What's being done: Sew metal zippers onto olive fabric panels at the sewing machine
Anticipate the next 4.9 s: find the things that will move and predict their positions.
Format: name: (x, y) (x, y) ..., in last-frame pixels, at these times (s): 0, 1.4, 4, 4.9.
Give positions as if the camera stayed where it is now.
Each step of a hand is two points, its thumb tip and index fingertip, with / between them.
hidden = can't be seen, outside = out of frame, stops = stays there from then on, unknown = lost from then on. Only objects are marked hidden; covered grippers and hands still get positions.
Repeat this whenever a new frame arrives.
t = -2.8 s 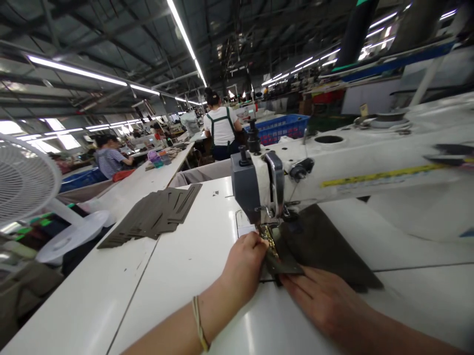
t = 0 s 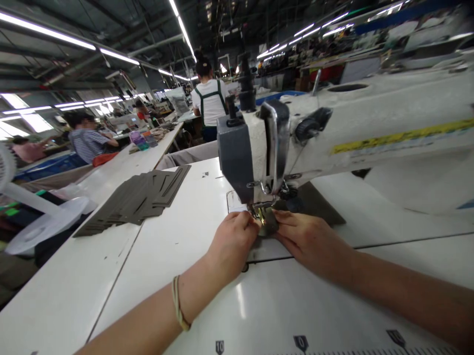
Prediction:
olive fabric panel with metal zipper: (300, 209) (292, 205) (315, 260) (311, 266)
right hand: (275, 231)/(268, 237) (276, 225)/(270, 228) (329, 217)/(321, 210) (273, 231)/(263, 222)

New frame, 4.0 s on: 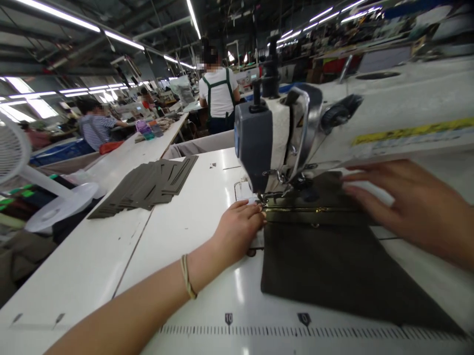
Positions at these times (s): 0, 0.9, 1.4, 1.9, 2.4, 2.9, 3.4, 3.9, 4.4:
olive fabric panel with metal zipper: (322, 247) (317, 253) (321, 254) (318, 249) (316, 246) (318, 247) (315, 252) (315, 309) (304, 285)
left hand: (267, 221)/(268, 219) (264, 222)/(264, 223) (267, 217)/(266, 219) (263, 216)/(262, 219) (263, 212)/(260, 218) (262, 213)/(259, 218) (258, 223)/(260, 225) (273, 249)/(283, 245) (279, 231)/(284, 229)
right hand: (341, 207)/(332, 201) (282, 219)/(272, 211) (285, 215)/(270, 209) (283, 212)/(269, 209) (280, 208)/(269, 205) (280, 209)/(269, 210) (333, 231)/(310, 212) (335, 248)/(325, 265) (346, 236)/(336, 251)

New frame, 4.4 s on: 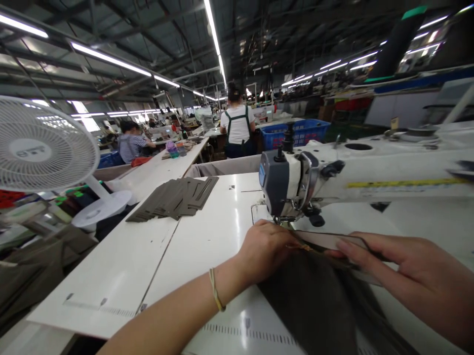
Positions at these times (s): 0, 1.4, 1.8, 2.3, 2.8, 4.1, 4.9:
olive fabric panel with metal zipper: (315, 291) (317, 289) (320, 290) (330, 288) (323, 296) (337, 283) (342, 283)
left hand: (294, 247)/(298, 246) (292, 238)/(290, 234) (297, 251)/(300, 242) (311, 258)/(309, 245) (299, 247)/(299, 244) (283, 258)/(284, 258) (283, 250)/(283, 258)
right hand: (343, 249)/(338, 262) (340, 243)/(345, 261) (340, 240)/(352, 263) (338, 234)/(346, 253) (340, 237)/(349, 257) unknown

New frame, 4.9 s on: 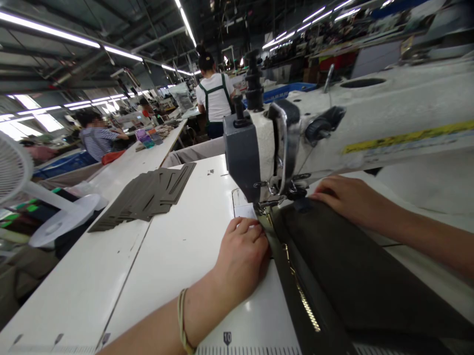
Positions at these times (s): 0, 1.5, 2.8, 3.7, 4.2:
olive fabric panel with metal zipper: (333, 271) (325, 276) (303, 244) (298, 232) (291, 229)
left hand: (266, 244)/(267, 252) (265, 237)/(270, 232) stops
right hand: (310, 191)/(316, 198) (279, 233)/(267, 218) (277, 223)/(275, 222) (273, 215)/(275, 214) unknown

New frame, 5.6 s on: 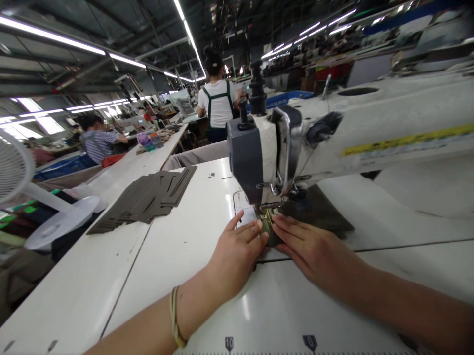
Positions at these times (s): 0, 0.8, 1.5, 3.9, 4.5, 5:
olive fabric panel with metal zipper: (304, 215) (293, 209) (295, 209) (330, 251) (326, 260) (321, 259)
left hand: (267, 245)/(272, 239) (267, 226)/(264, 229) (260, 224)/(260, 228) (277, 250)/(277, 244) (263, 230)/(267, 230) (264, 227)/(267, 229)
right hand: (284, 238)/(270, 228) (275, 223)/(267, 220) (275, 222)/(268, 218) (311, 209)/(316, 213) (276, 227)/(268, 224) (277, 223)/(268, 225)

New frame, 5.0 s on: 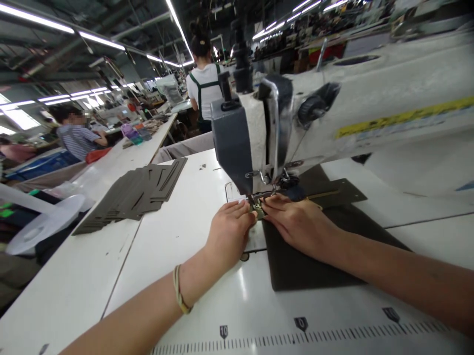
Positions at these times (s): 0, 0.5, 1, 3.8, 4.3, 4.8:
olive fabric panel with metal zipper: (311, 245) (312, 242) (307, 234) hidden hidden hidden

